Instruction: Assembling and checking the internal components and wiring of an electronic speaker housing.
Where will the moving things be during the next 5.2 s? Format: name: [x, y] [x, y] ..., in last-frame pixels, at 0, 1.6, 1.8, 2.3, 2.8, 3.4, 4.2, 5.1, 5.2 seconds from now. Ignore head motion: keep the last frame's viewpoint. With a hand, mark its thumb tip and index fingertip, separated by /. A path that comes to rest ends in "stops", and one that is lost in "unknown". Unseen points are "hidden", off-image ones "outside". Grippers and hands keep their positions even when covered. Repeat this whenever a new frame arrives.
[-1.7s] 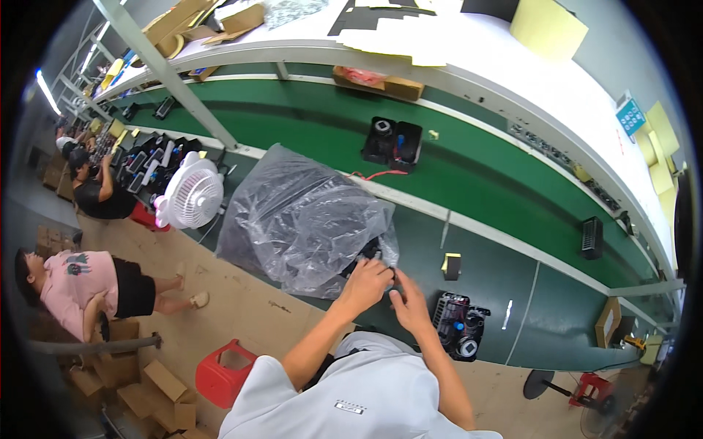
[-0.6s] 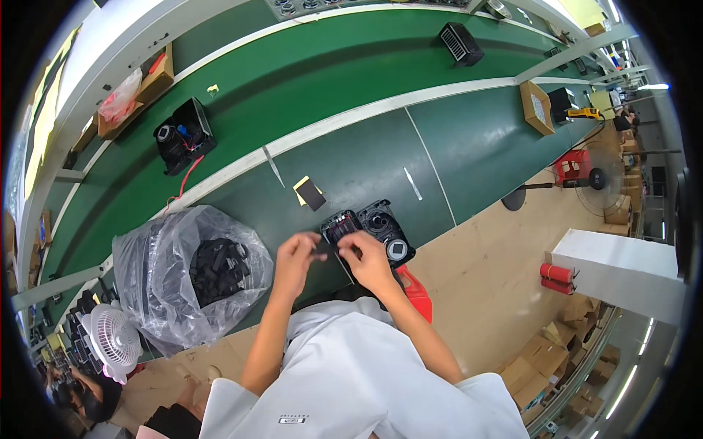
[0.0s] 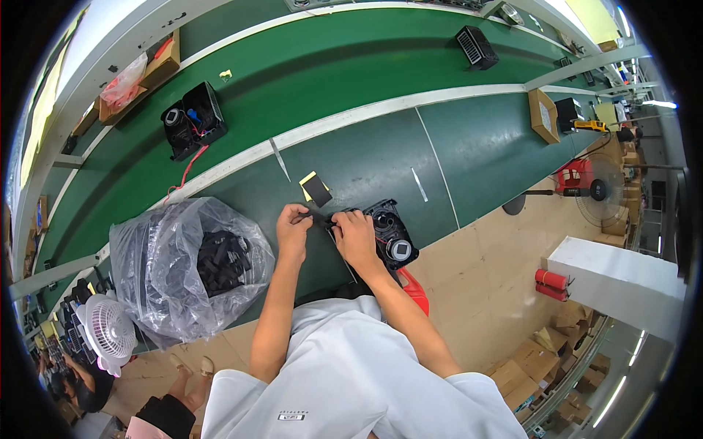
black carrying strap: [316, 217] hidden hidden [310, 203] [309, 197] [314, 198] [320, 200] [326, 202] [326, 202]
black foam pad with yellow backing: [315, 189] [315, 189] [317, 182] [325, 146] stops
left hand: [313, 217]/[307, 208] [324, 221]/[322, 220] [314, 211]/[316, 206] [372, 206]/[369, 197] [374, 189]/[371, 183] [364, 219]/[351, 193] [337, 219]/[325, 203] [350, 248]/[338, 245] [349, 247]/[338, 245]
right hand: [338, 228]/[338, 219] [336, 229]/[339, 224] [353, 227]/[356, 223] [406, 242]/[413, 237] [421, 210]/[403, 204] [393, 252]/[393, 229] [367, 253]/[394, 230] [350, 258]/[381, 227] [349, 258]/[380, 228]

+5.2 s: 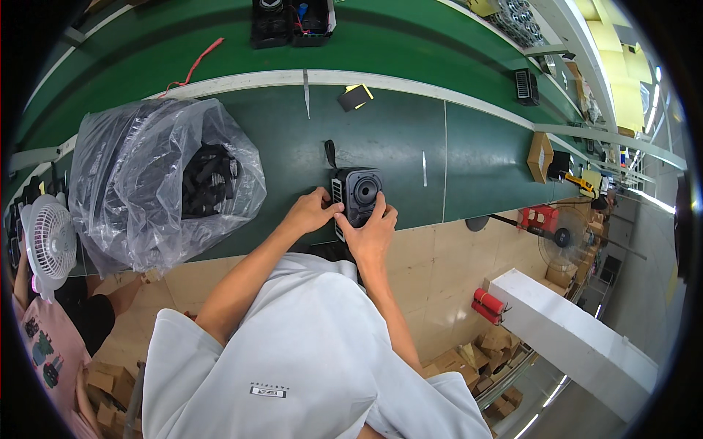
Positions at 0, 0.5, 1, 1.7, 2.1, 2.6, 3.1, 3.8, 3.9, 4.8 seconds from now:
black speaker housing: [357, 199] [361, 196] [374, 198] [370, 200] [366, 197] [353, 200] [358, 197] [342, 200] [341, 200] [339, 192]
black carrying strap: [331, 153] [331, 152] [355, 149] [361, 148] [357, 149] [343, 152] [350, 150] hidden hidden hidden
left hand: [341, 205]/[326, 200] [340, 204]/[331, 204] [359, 206]/[338, 200] [368, 203]/[350, 193] [364, 200]/[346, 193] [345, 199]/[338, 192] [330, 175]/[331, 172] [318, 185]/[320, 181] [316, 186]/[316, 183] [317, 166]/[316, 165]
right hand: [342, 215]/[384, 194] [342, 214]/[383, 192] [359, 208]/[401, 194] [368, 207]/[400, 196] [357, 207]/[395, 194] [344, 209]/[386, 197] [348, 208]/[386, 193] [339, 220]/[368, 189] [339, 222]/[368, 190] [328, 215]/[361, 185]

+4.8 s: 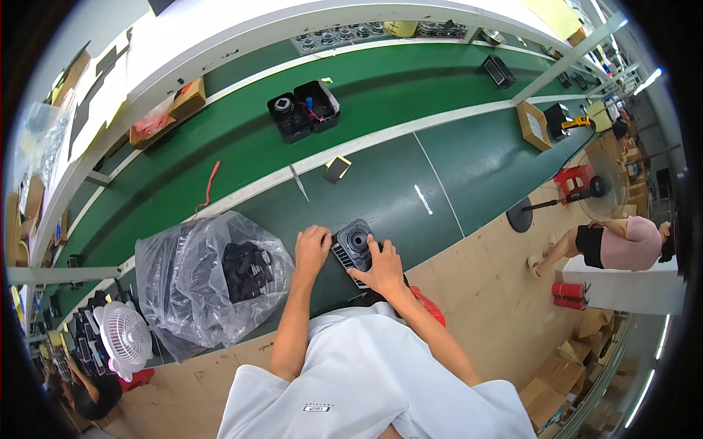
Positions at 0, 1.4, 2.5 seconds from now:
black speaker housing: [355, 250] [365, 256] [343, 279]
left hand: [329, 236]/[328, 235] [371, 275]/[347, 235] [331, 273]/[314, 261]
right hand: [353, 272]/[371, 237] [391, 271]/[396, 254] [377, 256]/[375, 260]

